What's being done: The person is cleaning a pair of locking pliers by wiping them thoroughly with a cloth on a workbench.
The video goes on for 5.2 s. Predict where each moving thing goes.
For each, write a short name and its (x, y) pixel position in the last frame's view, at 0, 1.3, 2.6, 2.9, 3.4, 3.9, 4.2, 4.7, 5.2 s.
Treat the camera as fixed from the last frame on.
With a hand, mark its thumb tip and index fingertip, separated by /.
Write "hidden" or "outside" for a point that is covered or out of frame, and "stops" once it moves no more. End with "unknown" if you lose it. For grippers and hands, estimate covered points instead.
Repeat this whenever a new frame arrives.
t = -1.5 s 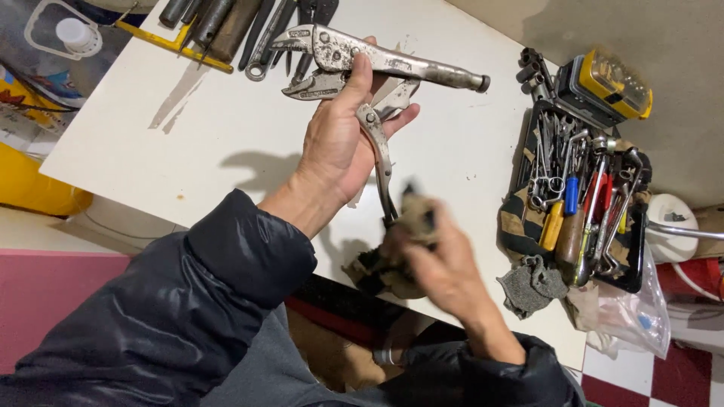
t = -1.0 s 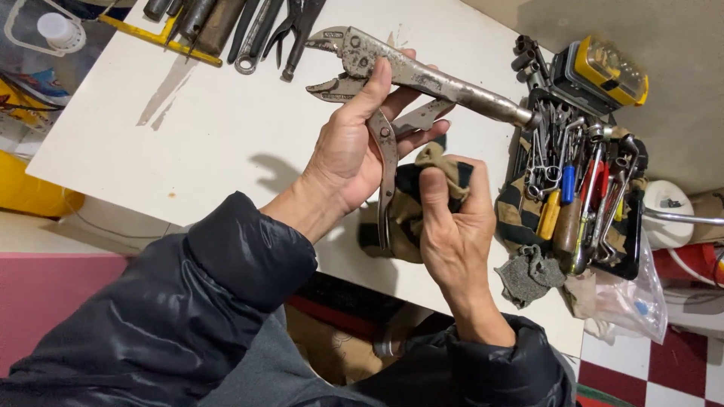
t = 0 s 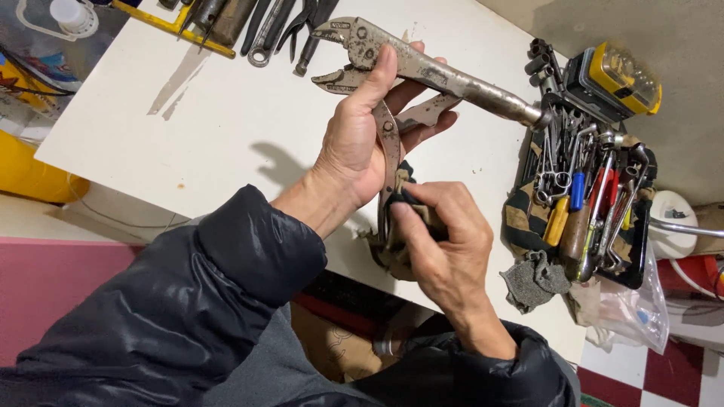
silver locking pliers: (405, 84) (407, 84) (409, 92) (395, 76) (391, 68) (418, 119) (450, 163) (503, 156) (486, 160)
tan and black striped cloth: (403, 230) (398, 250) (411, 228) (408, 245) (408, 246) (449, 244) stops
left hand: (387, 51)/(421, 57) (387, 50)/(423, 61) (386, 61)/(429, 68) (363, 40)/(408, 45) (361, 30)/(403, 38) (429, 87)/(441, 133) (468, 138)/(413, 171) (476, 175)/(455, 200) (472, 164)/(456, 188)
right hand: (400, 206)/(404, 188) (392, 223)/(393, 215) (406, 211)/(404, 198) (404, 226)/(399, 215) (395, 231)/(388, 222) (550, 188)/(526, 183) (464, 204)/(447, 195) (516, 184)/(498, 190) (493, 193)/(473, 198)

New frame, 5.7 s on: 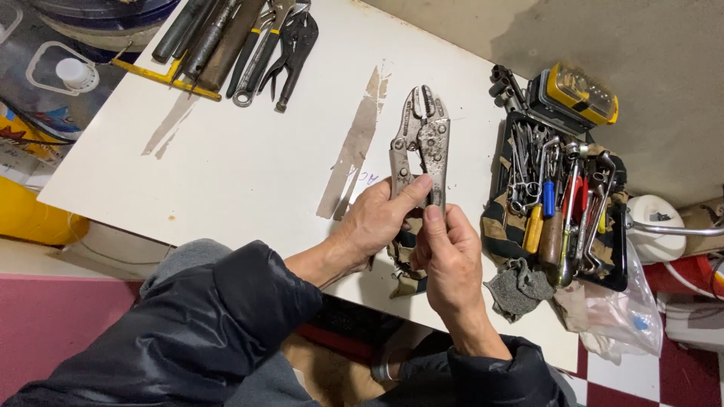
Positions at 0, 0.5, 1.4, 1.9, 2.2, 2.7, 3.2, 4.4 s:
silver locking pliers: (421, 175) (414, 175) (403, 172) (393, 169) (389, 171) (377, 164) (363, 145) (376, 148)
left hand: (437, 176)/(424, 213) (418, 167)/(438, 187) (409, 156)/(434, 184) (405, 156)/(410, 196) (415, 158)/(411, 210) (393, 154)/(398, 200) (376, 138)/(383, 164) (390, 147)/(375, 174)
right hand: (434, 208)/(418, 221) (408, 213)/(408, 226) (382, 236)/(399, 189) (363, 254)/(372, 214) (373, 255)/(381, 233) (361, 241)/(370, 224) (359, 221)/(363, 200) (379, 205)/(370, 198)

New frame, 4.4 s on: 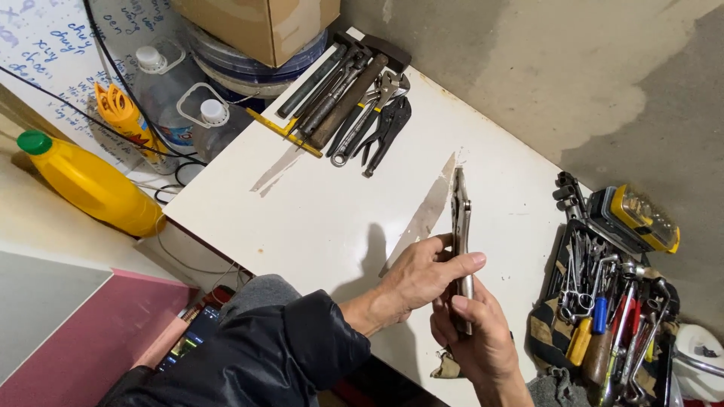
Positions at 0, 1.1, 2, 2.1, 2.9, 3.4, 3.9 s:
silver locking pliers: (462, 246) (460, 260) (453, 248) (453, 247) (443, 255) stops
tan and black striped cloth: (452, 361) (452, 361) (452, 361) (452, 361) (452, 361) (452, 361) (467, 318)
left hand: (482, 256)/(459, 272) (484, 270)/(462, 283) (470, 240)/(476, 267) (470, 238)/(474, 260) (461, 283)/(439, 263) (458, 285)/(436, 268) (454, 281)/(433, 257)
right hand: (453, 297)/(441, 284) (441, 318)/(430, 304) (452, 314)/(431, 299) (447, 313)/(429, 291) (420, 312)/(414, 294) (422, 315)/(412, 302) (454, 310)/(473, 290)

